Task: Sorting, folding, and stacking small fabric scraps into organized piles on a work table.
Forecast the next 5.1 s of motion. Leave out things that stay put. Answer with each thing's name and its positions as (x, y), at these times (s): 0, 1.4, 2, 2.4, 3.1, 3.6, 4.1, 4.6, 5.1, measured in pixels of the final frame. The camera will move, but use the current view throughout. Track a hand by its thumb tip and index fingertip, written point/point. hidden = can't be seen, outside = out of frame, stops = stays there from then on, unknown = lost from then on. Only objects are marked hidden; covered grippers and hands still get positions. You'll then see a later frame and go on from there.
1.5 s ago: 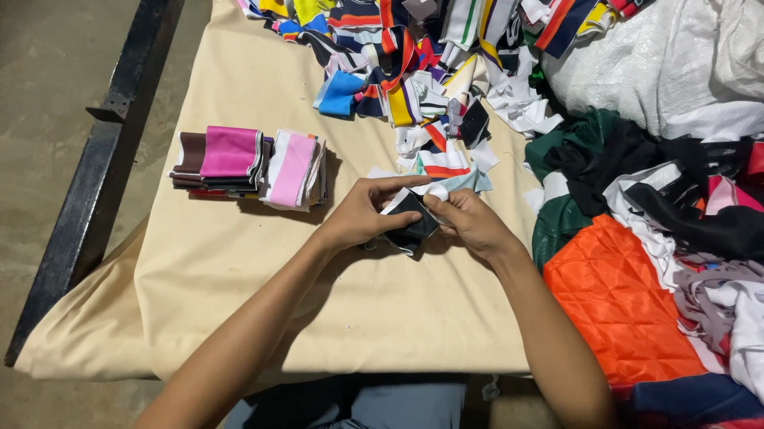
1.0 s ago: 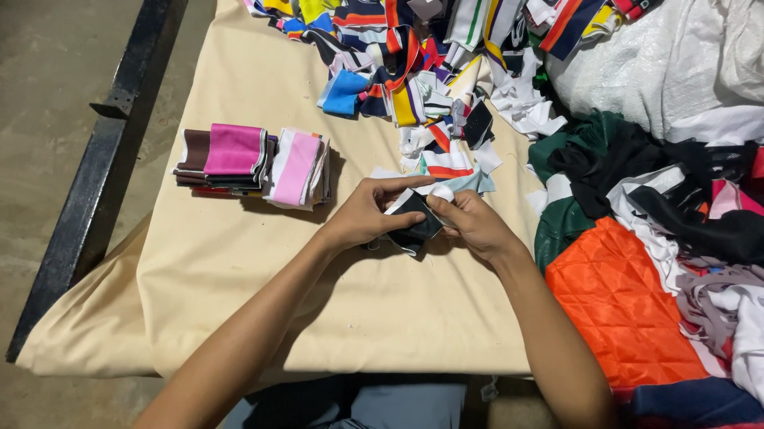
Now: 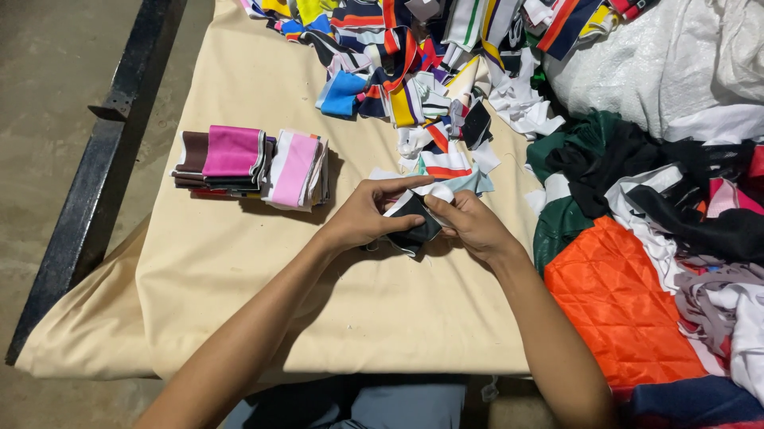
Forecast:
black fabric scrap with white edges: (412, 223) (421, 181) (389, 195) (405, 211) (436, 167) (420, 177) (420, 183) (414, 183) (412, 188)
white-handled thread snips: (441, 194) (460, 200) (463, 190) (445, 193) (495, 173) (469, 182) (470, 182) (461, 184) (460, 185)
left hand: (424, 222)/(431, 176) (409, 185)/(379, 148) (373, 170)/(384, 185) (402, 192)/(404, 205) (379, 177)/(386, 160) (430, 192)/(417, 150) (422, 188)/(424, 157) (422, 186)/(422, 172) (419, 187)/(421, 175)
right hand: (425, 196)/(440, 225) (458, 166)/(449, 192) (468, 189)/(436, 202) (412, 208)/(414, 202) (474, 164)/(475, 167) (435, 179)/(437, 170) (436, 176)/(443, 178) (421, 182)/(432, 179) (421, 184)/(432, 180)

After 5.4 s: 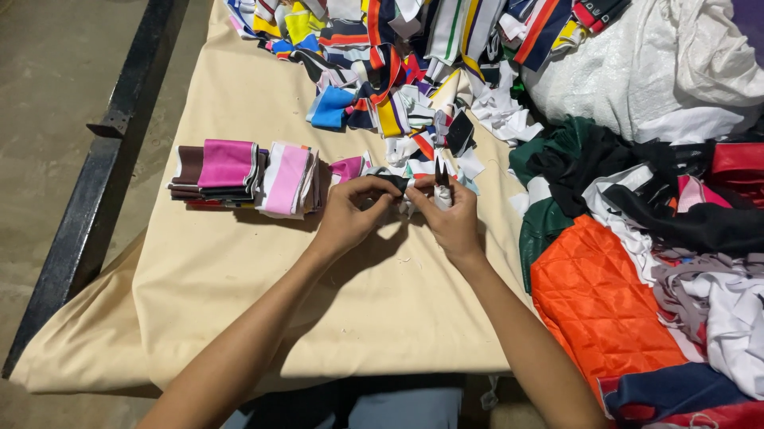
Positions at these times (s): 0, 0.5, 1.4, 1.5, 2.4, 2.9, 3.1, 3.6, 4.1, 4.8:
black fabric scrap with white edges: (393, 191) (386, 185) (383, 188) (384, 188) (383, 181) stops
white-handled thread snips: (442, 189) (416, 203) (408, 205) (407, 205) (404, 205) (407, 208) (406, 209) (406, 205) stops
left hand: (392, 194)/(401, 187) (376, 172)/(378, 158) (383, 176)/(381, 161) stops
right hand: (406, 190)/(415, 183) (421, 184)/(396, 206) (415, 188)/(382, 206) (414, 188)/(382, 205) (404, 185)/(397, 218) (404, 179)/(397, 217) (404, 179)/(397, 218) (401, 181)/(399, 219) (400, 185)/(403, 221) (401, 189)/(404, 222)

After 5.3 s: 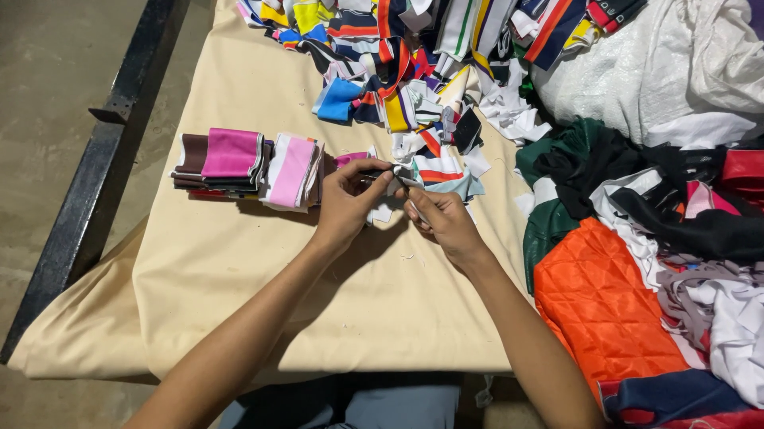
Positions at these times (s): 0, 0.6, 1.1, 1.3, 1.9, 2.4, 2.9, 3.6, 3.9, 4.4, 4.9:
black fabric scrap with white edges: (386, 180) (384, 181) (385, 182) (395, 190) (400, 187) (399, 190) (384, 189) (383, 185) (386, 180) (391, 163) (387, 169)
white-handled thread snips: (412, 201) (412, 197) (414, 196) (435, 188) (443, 189) (441, 189) (411, 208) (412, 206) (411, 203) (408, 192) (403, 197)
left hand: (394, 173)/(391, 161) (393, 174)/(391, 162) (391, 172)/(388, 160) (397, 180)/(394, 167) (401, 190)/(409, 179) (404, 185)/(400, 171) (390, 171)/(384, 160) (398, 177)/(389, 165) (406, 179)/(396, 164) (403, 158)/(399, 150) (397, 166)/(391, 158)
right hand: (406, 182)/(408, 219) (408, 182)/(411, 219) (414, 179)/(408, 210) (434, 180)/(413, 182) (417, 186)/(417, 185) (425, 181)/(419, 186) (416, 188)/(392, 219) (417, 188)/(390, 215) (417, 184)/(397, 207) (421, 172)/(395, 195) (418, 182)/(389, 200)

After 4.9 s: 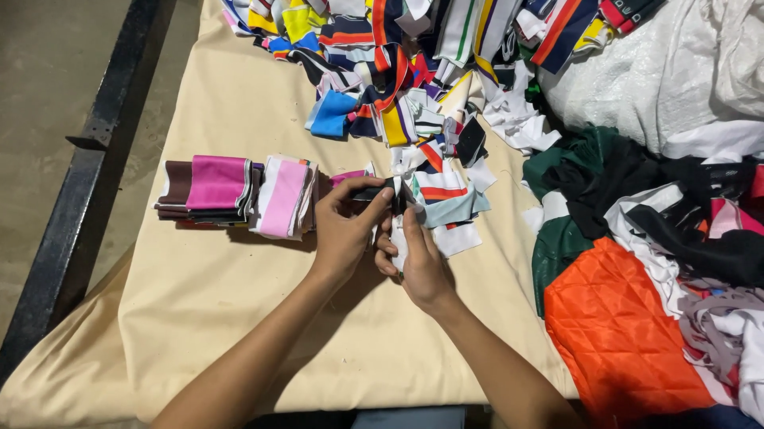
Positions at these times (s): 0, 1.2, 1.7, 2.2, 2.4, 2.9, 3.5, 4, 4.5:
left hand: (390, 191)/(384, 183) (391, 192)/(382, 179) (392, 191)/(383, 177) (390, 190)/(383, 176) (393, 191)/(384, 176) (393, 192)/(387, 176) (397, 194)/(390, 177) (398, 195)/(390, 178) (375, 178)/(373, 150)

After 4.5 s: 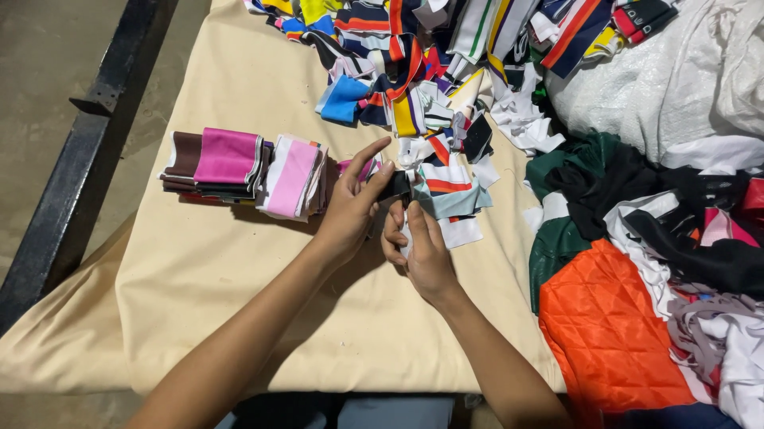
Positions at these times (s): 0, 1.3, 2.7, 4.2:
left hand: (390, 166)/(387, 139) (407, 183)/(404, 158) (411, 185)/(407, 158) (420, 191)/(415, 160)

